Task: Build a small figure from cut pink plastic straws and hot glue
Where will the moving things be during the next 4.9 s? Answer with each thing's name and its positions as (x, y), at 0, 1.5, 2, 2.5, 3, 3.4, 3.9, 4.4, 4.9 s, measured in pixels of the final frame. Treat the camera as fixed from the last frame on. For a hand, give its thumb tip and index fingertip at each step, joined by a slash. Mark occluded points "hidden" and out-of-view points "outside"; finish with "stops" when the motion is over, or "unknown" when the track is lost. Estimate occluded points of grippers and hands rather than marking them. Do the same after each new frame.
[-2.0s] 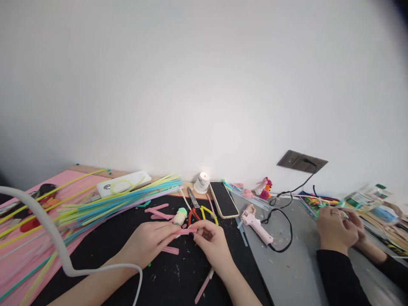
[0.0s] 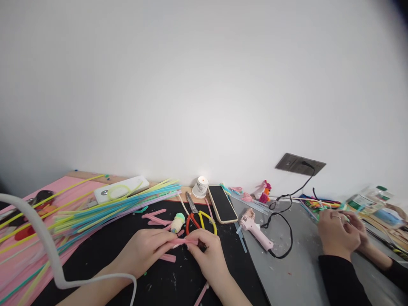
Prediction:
right hand: (190, 246)/(185, 245) (191, 244)/(185, 243) (194, 241)/(190, 237) (195, 240)/(191, 236) (195, 241)/(191, 238) (192, 243)/(189, 242) (190, 245)/(187, 242) (191, 244)/(187, 243) (191, 245)/(186, 246)

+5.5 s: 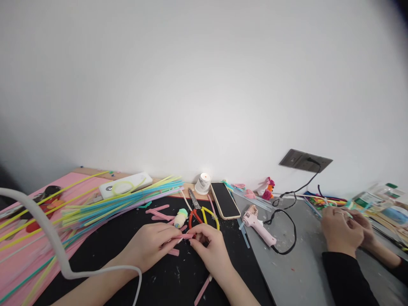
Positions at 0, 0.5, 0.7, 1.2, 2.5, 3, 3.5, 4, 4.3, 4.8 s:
cut pink straw piece: (184, 236) (181, 234) (180, 232) (182, 230) (185, 230) (187, 230) (185, 232) (184, 231) (186, 230) (164, 202)
left hand: (178, 237)/(183, 240) (177, 239)/(184, 230) (175, 233)/(181, 227) (172, 230)/(177, 227) (172, 231)/(177, 232) (172, 232)/(178, 232) (173, 233)/(178, 233) (172, 231)/(177, 233) (171, 230)/(178, 230) (154, 207)/(155, 213)
right hand: (193, 242)/(188, 239) (194, 239)/(189, 240) (196, 237)/(190, 237) (197, 235)/(193, 234) (197, 228)/(196, 233) (197, 235)/(194, 229) (197, 235)/(193, 236) (197, 233)/(194, 236) (197, 234)/(194, 231) (204, 225)/(205, 236)

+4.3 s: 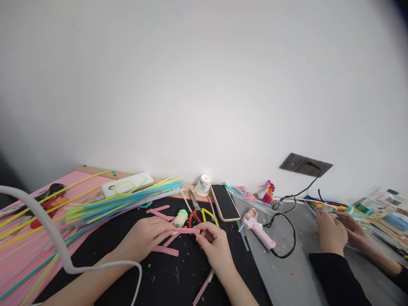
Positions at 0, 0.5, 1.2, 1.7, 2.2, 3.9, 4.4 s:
cut pink straw piece: (186, 230) (165, 202) hidden hidden (147, 208) hidden hidden
cut pink straw piece: hidden (160, 229) (160, 229) (160, 229) hidden (165, 226) (163, 215)
cut pink straw piece: (163, 217) (163, 217) (165, 218) (165, 208) (157, 206) hidden hidden
left hand: (171, 230)/(177, 230) (155, 207)/(156, 212) (160, 211)/(159, 219) (158, 209)/(164, 210) unknown
right hand: (197, 235)/(194, 232) (204, 226)/(204, 237) (208, 222)/(204, 234) stops

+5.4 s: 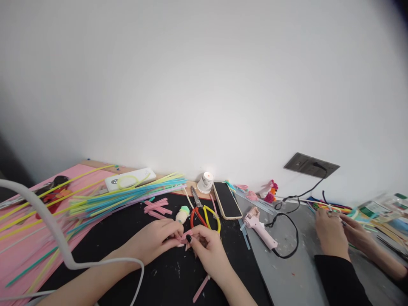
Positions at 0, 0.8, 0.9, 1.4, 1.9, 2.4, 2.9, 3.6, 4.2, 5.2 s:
cut pink straw piece: (181, 240) (182, 238) (182, 239) (172, 212) (160, 202) stops
cut pink straw piece: (177, 232) (177, 232) (177, 232) (181, 234) (187, 233) (186, 232) (189, 253) (190, 229) (190, 241) (190, 230)
left hand: (180, 239)/(179, 241) (183, 233)/(183, 233) (184, 235)/(183, 235) (172, 213)/(174, 209) (178, 231)/(182, 224) (178, 226)/(179, 233) (184, 237)/(180, 247) (180, 232)/(177, 239) (186, 229)/(181, 233) (182, 231)/(182, 229)
right hand: (189, 236)/(185, 241) (193, 235)/(190, 237) (192, 234)/(190, 241) (189, 243)/(183, 233) (193, 242)/(190, 237) (196, 240)/(196, 233) (188, 246)/(190, 254) (200, 226)/(200, 233) (194, 245)/(186, 240) (193, 234)/(195, 236)

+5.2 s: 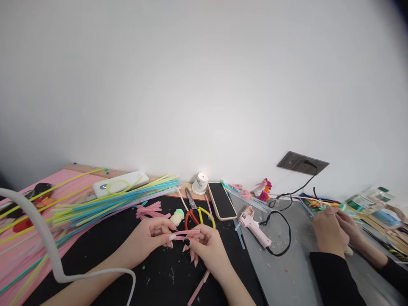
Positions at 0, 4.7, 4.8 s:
pink hot glue gun: (253, 226) (208, 221) (208, 221)
cut pink straw piece: (184, 235) (177, 214) (177, 214)
left hand: (175, 236)/(176, 233) (165, 222)/(170, 213) (165, 222)/(170, 213)
right hand: (187, 238)/(189, 239) (204, 227)/(199, 213) (204, 227)/(199, 213)

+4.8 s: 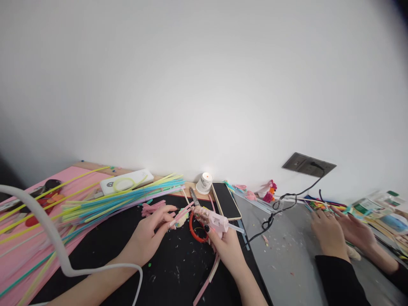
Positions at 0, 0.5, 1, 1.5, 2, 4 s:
pink hot glue gun: (214, 221) (216, 218) (215, 219) (214, 220) (211, 226) (235, 211)

